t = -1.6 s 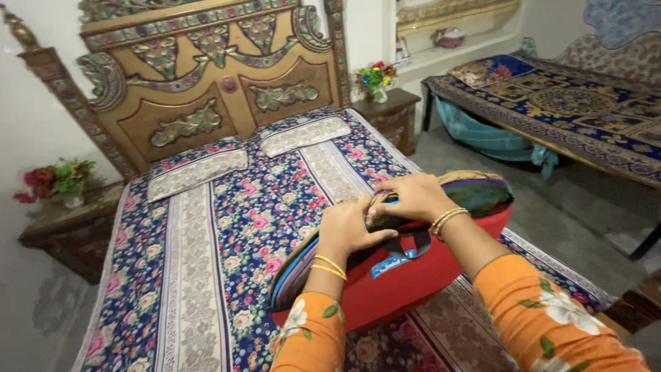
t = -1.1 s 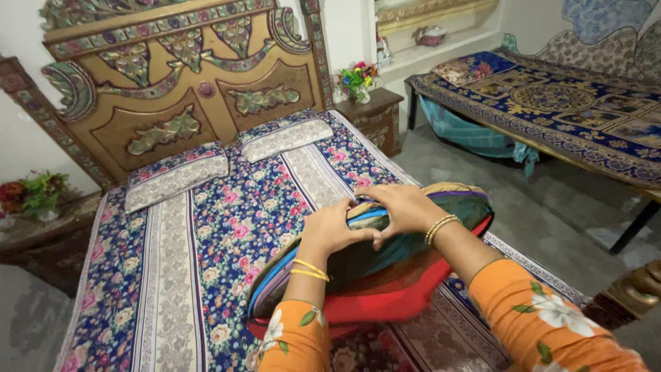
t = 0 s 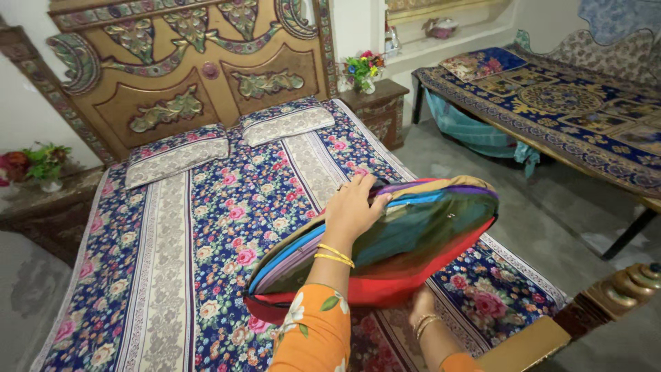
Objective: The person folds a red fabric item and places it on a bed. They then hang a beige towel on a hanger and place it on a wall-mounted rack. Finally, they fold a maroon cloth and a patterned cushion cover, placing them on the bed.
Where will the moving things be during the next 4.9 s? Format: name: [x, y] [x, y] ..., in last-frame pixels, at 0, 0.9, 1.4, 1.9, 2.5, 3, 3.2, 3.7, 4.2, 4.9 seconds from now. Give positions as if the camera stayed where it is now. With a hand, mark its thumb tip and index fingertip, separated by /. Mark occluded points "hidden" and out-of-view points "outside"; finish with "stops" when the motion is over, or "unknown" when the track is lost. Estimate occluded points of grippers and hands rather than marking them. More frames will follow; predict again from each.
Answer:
red round zippered fabric bag: [377, 284] [382, 276] [371, 289] [388, 275] [379, 285] [389, 276] [400, 281] [380, 289] [398, 301] [383, 296]
folded multicolored pop-up net: [377, 232] [378, 223] [378, 240] [375, 243] [373, 248] [389, 236] [405, 240] [424, 225] [432, 233] [428, 233]
left hand: [388, 196]/[374, 179] [381, 241]/[362, 207] [386, 254]/[381, 218] [303, 260]/[309, 258] [314, 266]/[317, 259] [320, 236]/[319, 231] [345, 232]/[339, 236] [382, 191]/[364, 202] [425, 201]/[405, 204] [433, 208]/[415, 201]
right hand: [422, 272]/[409, 270] [417, 232]/[428, 200] [380, 247]/[356, 209] [432, 215]/[431, 189] [431, 218]/[430, 197] [444, 218]/[442, 191] [459, 229]/[456, 198] [514, 237]/[517, 208] [455, 257]/[443, 210] [434, 231]/[430, 213]

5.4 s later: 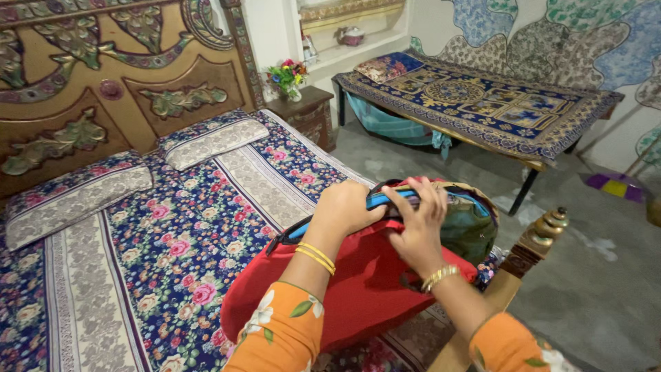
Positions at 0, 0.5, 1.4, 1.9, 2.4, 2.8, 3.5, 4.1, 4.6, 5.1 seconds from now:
red round zippered fabric bag: [356, 281] [310, 289] [307, 256] [367, 250] [404, 257] [399, 256] [372, 254] stops
folded multicolored pop-up net: [384, 205] [348, 207] [278, 207] [264, 240] [302, 257] [303, 251] [287, 244] [277, 241] stops
left hand: [383, 208]/[362, 203] [312, 194]/[295, 194] [249, 190]/[249, 207] [357, 230]/[334, 198] [424, 223]/[398, 224] [421, 219]/[393, 217] [396, 203]/[365, 166] [375, 192]/[360, 194] [375, 184]/[359, 196] [377, 190]/[363, 196]
right hand: [394, 228]/[390, 193] [345, 253]/[357, 221] [316, 242]/[329, 207] [443, 185]/[434, 191] [435, 199]/[434, 197] [419, 197]/[420, 190] [383, 166]/[384, 165] [428, 180]/[426, 173] [452, 194]/[453, 187] [460, 196]/[461, 194]

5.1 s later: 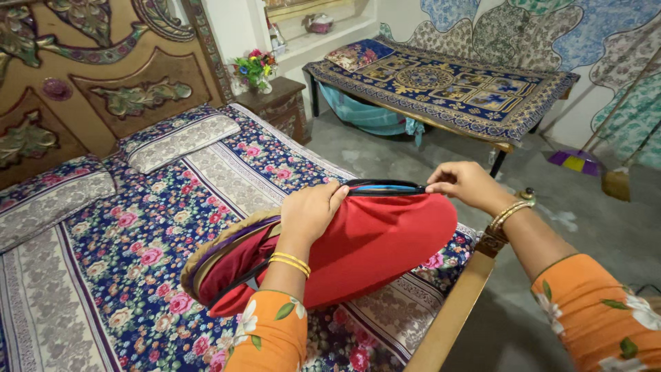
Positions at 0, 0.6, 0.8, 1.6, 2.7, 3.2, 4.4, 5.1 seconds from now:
red round zippered fabric bag: [346, 248] [348, 244] [347, 250] [340, 252] [377, 246] [369, 246] [371, 245] [365, 246]
folded multicolored pop-up net: [246, 248] [246, 245] [250, 251] [223, 253] [353, 209] [345, 215] [290, 228] [277, 238]
left hand: [346, 189]/[333, 195] [351, 189]/[333, 194] [356, 203]/[336, 191] [345, 190]/[337, 188] [346, 186]/[342, 182] [355, 168]/[348, 167] [370, 175]/[363, 165] [369, 191]/[349, 180]
right hand: [431, 189]/[433, 187] [419, 175]/[423, 189] [353, 189]/[357, 195] [356, 198]/[364, 203] [432, 173]/[440, 172] [362, 218]/[364, 193] [374, 183]/[376, 174] [377, 189]/[373, 183]

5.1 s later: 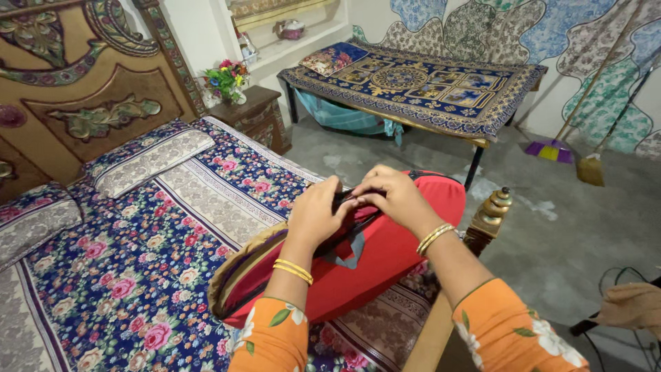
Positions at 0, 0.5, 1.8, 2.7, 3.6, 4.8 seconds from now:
red round zippered fabric bag: [356, 258] [360, 260] [368, 255] [371, 246] [366, 256] [374, 245]
folded multicolored pop-up net: [263, 258] [269, 264] [268, 258] [268, 254] [275, 250] [280, 256]
left hand: [356, 201]/[335, 191] [359, 203]/[341, 194] [344, 194]/[330, 200] [346, 193]/[330, 198] [360, 190]/[340, 190] [373, 193]/[357, 191]
right hand: [365, 198]/[360, 192] [377, 190]/[367, 186] [365, 193]/[361, 184] [377, 189]/[380, 182] [371, 229]/[358, 215] [439, 169]/[435, 161]

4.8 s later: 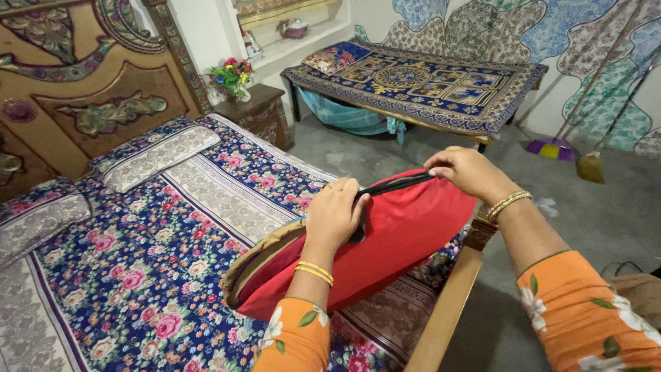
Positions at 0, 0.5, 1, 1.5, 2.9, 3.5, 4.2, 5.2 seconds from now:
red round zippered fabric bag: [370, 246] [369, 247] [367, 254] [382, 252] [391, 243] [400, 245] [395, 237] [373, 243]
folded multicolored pop-up net: [277, 256] [279, 255] [272, 263] [335, 235] [391, 208] [399, 216] [323, 232] [302, 232]
left hand: [369, 195]/[353, 193] [376, 196]/[358, 189] [376, 209]/[360, 192] [331, 218]/[328, 217] [378, 189]/[369, 192] [408, 193]/[397, 184] [390, 163]/[385, 159] [371, 169]/[363, 165]
right hand: [434, 172]/[430, 164] [422, 169]/[427, 181] [375, 195]/[384, 202] [408, 188]/[419, 204] [443, 167]/[450, 180] [394, 225]/[415, 195] [388, 223]/[401, 174] [360, 209]/[372, 170]

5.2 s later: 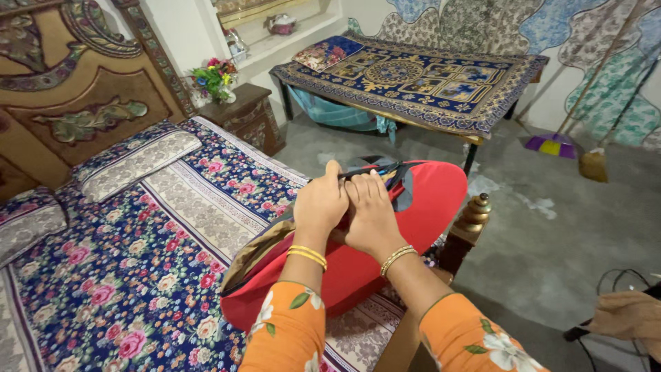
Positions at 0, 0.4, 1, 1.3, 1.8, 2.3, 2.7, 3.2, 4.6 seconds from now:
red round zippered fabric bag: [346, 258] [334, 259] [337, 257] [346, 252] [346, 255] [349, 255] [350, 257] [352, 259] [365, 254]
folded multicolored pop-up net: [271, 248] [255, 248] [266, 243] [268, 245] [272, 250] [273, 253] [277, 252] [274, 258] [281, 270]
left hand: [344, 178]/[336, 174] [332, 183]/[323, 179] [340, 180]/[331, 179] [340, 179]/[331, 176] [342, 180]/[334, 178] [347, 185]/[338, 182] [352, 186]/[344, 183] [356, 192]/[346, 188] [373, 209]/[359, 206]
right hand: [333, 222]/[344, 181] [322, 216]/[329, 182] [339, 237]/[349, 193] [375, 219]/[363, 210] [367, 217]/[368, 201] [383, 219]/[372, 209] [375, 227]/[377, 215] [378, 223]/[371, 217] [431, 184]/[441, 181]

